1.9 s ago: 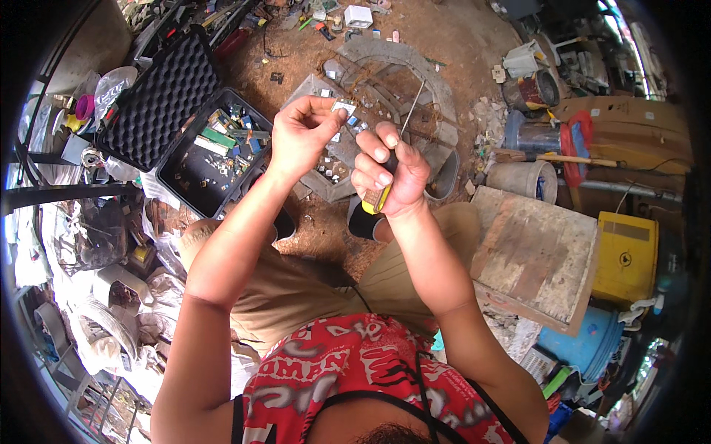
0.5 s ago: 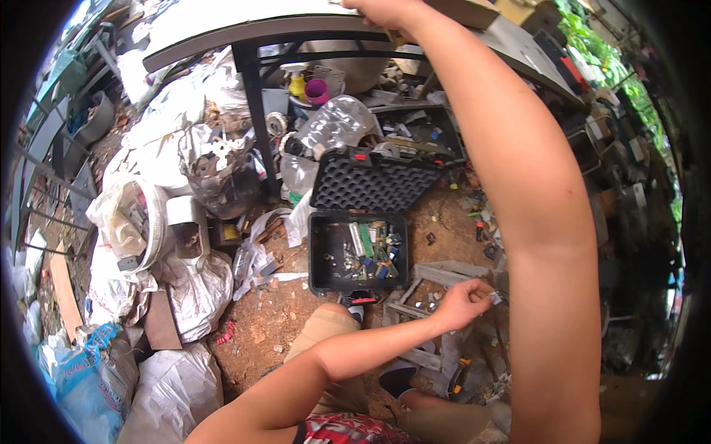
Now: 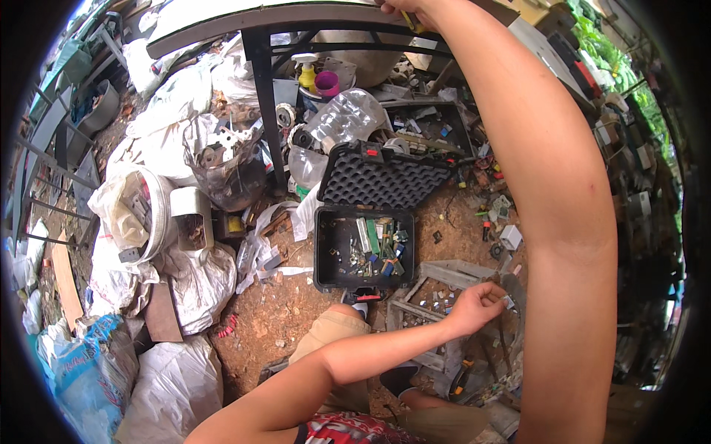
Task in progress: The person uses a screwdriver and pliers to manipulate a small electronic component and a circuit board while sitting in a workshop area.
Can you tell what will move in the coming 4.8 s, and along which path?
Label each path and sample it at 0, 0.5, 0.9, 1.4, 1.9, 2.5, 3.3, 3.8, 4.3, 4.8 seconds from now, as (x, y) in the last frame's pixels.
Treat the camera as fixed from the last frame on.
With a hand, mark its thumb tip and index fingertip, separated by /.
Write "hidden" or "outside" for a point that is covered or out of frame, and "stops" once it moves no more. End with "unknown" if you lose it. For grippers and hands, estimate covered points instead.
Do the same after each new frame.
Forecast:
yellow and black screwdriver: (409, 19) (402, 14) (500, 118) (500, 364) (491, 371) (481, 372) (498, 373) (494, 360) (493, 353) (490, 348)
small silver metal connector: (508, 302) (503, 296) (493, 293) (489, 347) (481, 359) (471, 355) (448, 342) stops
left hand: (504, 300)/(502, 298) (499, 295)/(496, 293) (491, 297)/(490, 288) (485, 345)/(488, 341) (474, 363)/(482, 352) (468, 358)/(472, 353) (448, 344)/(451, 339) stops
right hand: outside outside (466, 66)/(460, 56) (488, 355)/(495, 346) (481, 365)/(489, 355) (468, 370)/(477, 362) (497, 379)/(511, 369) (486, 361)/(505, 349) (484, 356)/(505, 341) (481, 354)/(503, 334)

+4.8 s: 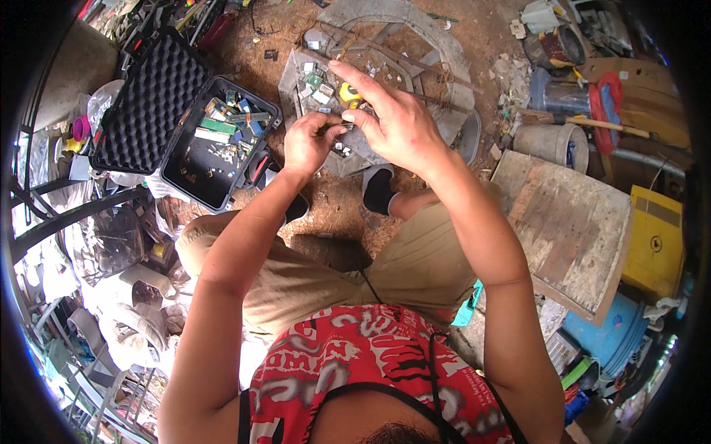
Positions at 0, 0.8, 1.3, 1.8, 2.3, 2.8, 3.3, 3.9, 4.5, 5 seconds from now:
yellow and black screwdriver: (350, 98) (360, 108) (362, 105) (363, 110) (362, 104) (360, 112) (394, 170) (406, 171) (403, 177) (414, 164)
orange and black pliers: (401, 151) (401, 151) (437, 109) (475, 88) (437, 103) (424, 125) (422, 138) stops
small silver metal connector: (343, 127) (346, 128) (346, 125) (346, 126) (347, 123) (346, 125) (344, 125) (329, 111) (332, 116) (336, 111)
left hand: (344, 130)/(335, 124) (348, 131)/(338, 129) (347, 128)/(337, 128) (348, 128)/(336, 129) (349, 128)/(337, 128) (348, 128)/(335, 124) (346, 130)/(335, 127) (334, 120)/(337, 103) (337, 120)/(336, 108) (345, 125)/(344, 94)
right hand: (353, 115)/(339, 67) (391, 133)/(432, 84) (432, 146)/(457, 96) (424, 144)/(463, 68) (430, 125)/(457, 96) (417, 142)/(435, 117) (407, 198)/(402, 153) (423, 196)/(414, 157) (403, 190)/(403, 164) (418, 180)/(419, 146)

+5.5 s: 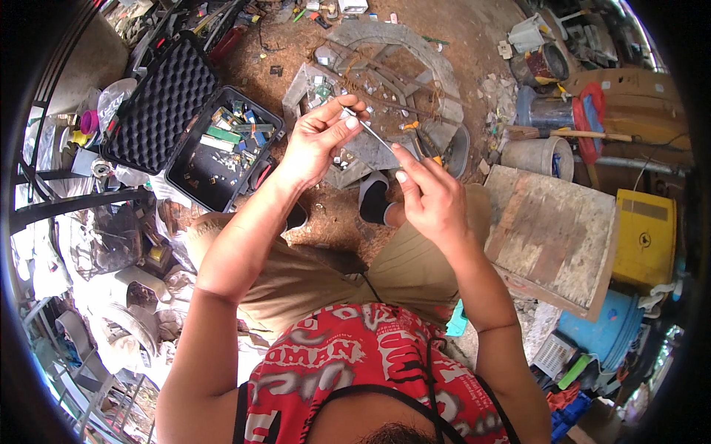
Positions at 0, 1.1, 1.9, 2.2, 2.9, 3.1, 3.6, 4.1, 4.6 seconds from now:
yellow and black screwdriver: (393, 151) (385, 148) (375, 149) (376, 148) (384, 155) (387, 155) (386, 156) (380, 134) (367, 128)
small silver metal connector: (348, 113) (337, 108) (333, 111) (333, 114) (331, 111) (336, 102) (332, 98) (329, 95) (322, 91)
left hand: (350, 120)/(355, 99) (318, 101)/(339, 86) (328, 103)/(332, 97) (330, 103)/(333, 98) (325, 102)/(333, 96) (329, 100)/(338, 85) (340, 109)/(334, 82) (336, 104)/(333, 79) (319, 93)/(324, 73)
right hand: (403, 174)/(395, 147) (411, 177)/(394, 144) (383, 167)/(379, 145) (384, 166)/(378, 144) (379, 161)/(376, 145) (384, 163)/(383, 141) (391, 171)/(395, 139) (396, 157)/(391, 136) (392, 160)/(379, 132)

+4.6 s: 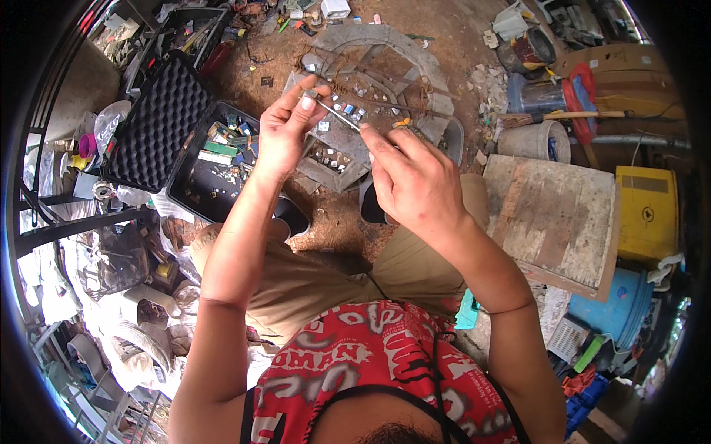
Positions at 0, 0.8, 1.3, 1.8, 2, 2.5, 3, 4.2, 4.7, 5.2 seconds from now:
yellow and black screwdriver: (357, 128) (361, 115) (355, 119) (354, 113) (350, 110) (351, 118) (359, 125) (381, 121) (371, 115) (395, 103)
small silver metal connector: (311, 97) (308, 95) (310, 96) (309, 99) (310, 103) (304, 100) (306, 99) (342, 131) (358, 129) (382, 113)
left hand: (309, 99)/(312, 80) (302, 97)/(315, 83) (311, 96)/(309, 80) (314, 102)/(313, 83) (313, 107)/(314, 88) (299, 106)/(311, 88) (299, 103)/(311, 86) (341, 138)/(355, 120) (346, 143)/(348, 113) (315, 112)/(318, 96)
right hand: (383, 156)/(368, 130) (388, 140)/(374, 114) (381, 143)/(367, 117) (382, 141)/(370, 115) (379, 124)/(366, 108) (377, 141)/(364, 117) (386, 151)/(370, 126) (366, 141)/(369, 112) (360, 127)/(360, 125) (380, 113)/(380, 114)

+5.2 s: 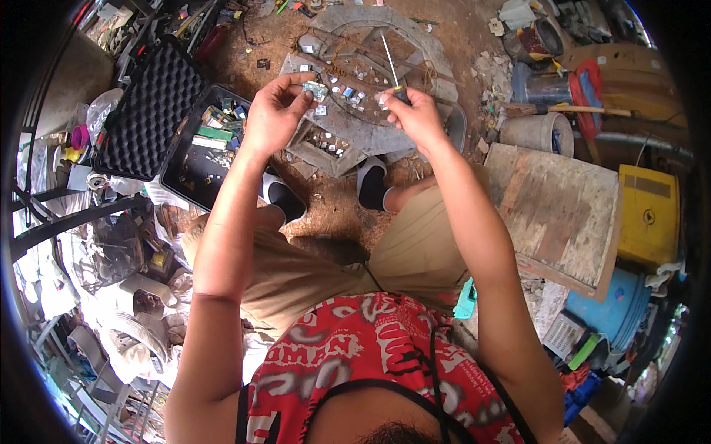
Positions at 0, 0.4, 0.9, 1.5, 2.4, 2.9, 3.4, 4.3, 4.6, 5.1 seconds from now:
yellow and black screwdriver: (398, 89) (394, 119) (511, 128) (341, 86) (351, 99) (379, 105) (382, 103) (403, 99) (400, 104) (383, 104)
small silver metal connector: (383, 99) (371, 135) (488, 118) hidden hidden hidden hidden hidden hidden hidden
small circuit board with metal ports: (315, 90) (357, 130) (327, 90) (298, 110) (333, 101) (350, 110) (355, 110) (344, 125) stops
left hand: (312, 97)/(316, 81) (358, 137)/(363, 118) (324, 93)/(324, 86) (305, 116)/(291, 108) (326, 107)/(327, 86) (340, 117)/(341, 105) (345, 114)/(350, 98) (341, 129)/(340, 122) stops
right hand: (381, 98)/(381, 100) (378, 126)/(377, 124) (502, 123)/(501, 126) (333, 98)/(341, 90) (334, 113)/(339, 89) (360, 117)/(362, 107) (363, 117)/(361, 103) (418, 114)/(417, 93) (391, 114)/(395, 91) (371, 116)/(379, 93)

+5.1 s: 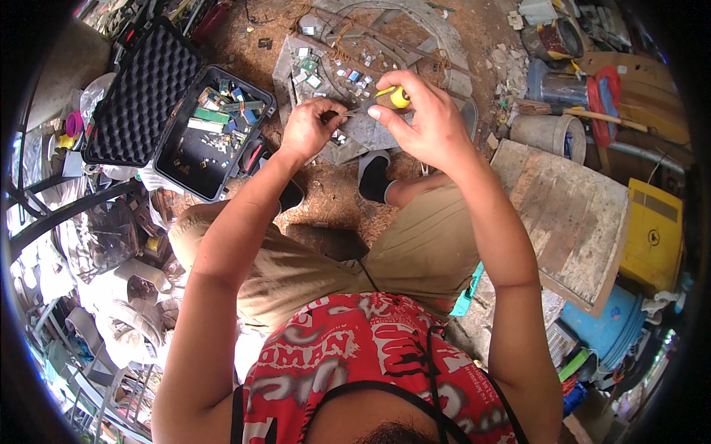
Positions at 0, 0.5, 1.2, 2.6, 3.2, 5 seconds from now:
yellow and black screwdriver: (388, 98) (373, 88) (367, 79) (368, 81) (378, 90) (422, 131)
orange and black pliers: hidden hidden hidden (409, 81) (411, 113) (396, 135)
small circuit board with metal ports: (345, 114) (345, 114) (344, 113) (347, 111) (350, 110) (336, 97)
left hand: (343, 119)/(341, 110) (343, 118)/(341, 109) (348, 119)/(338, 113) (350, 115)/(337, 114) (352, 115)/(339, 114) (337, 103)/(339, 92)
right hand: (374, 111)/(384, 84) (350, 104)/(367, 75) (342, 93)/(365, 68) (430, 113)/(460, 60) (407, 125)/(429, 103) (437, 152)/(433, 119)

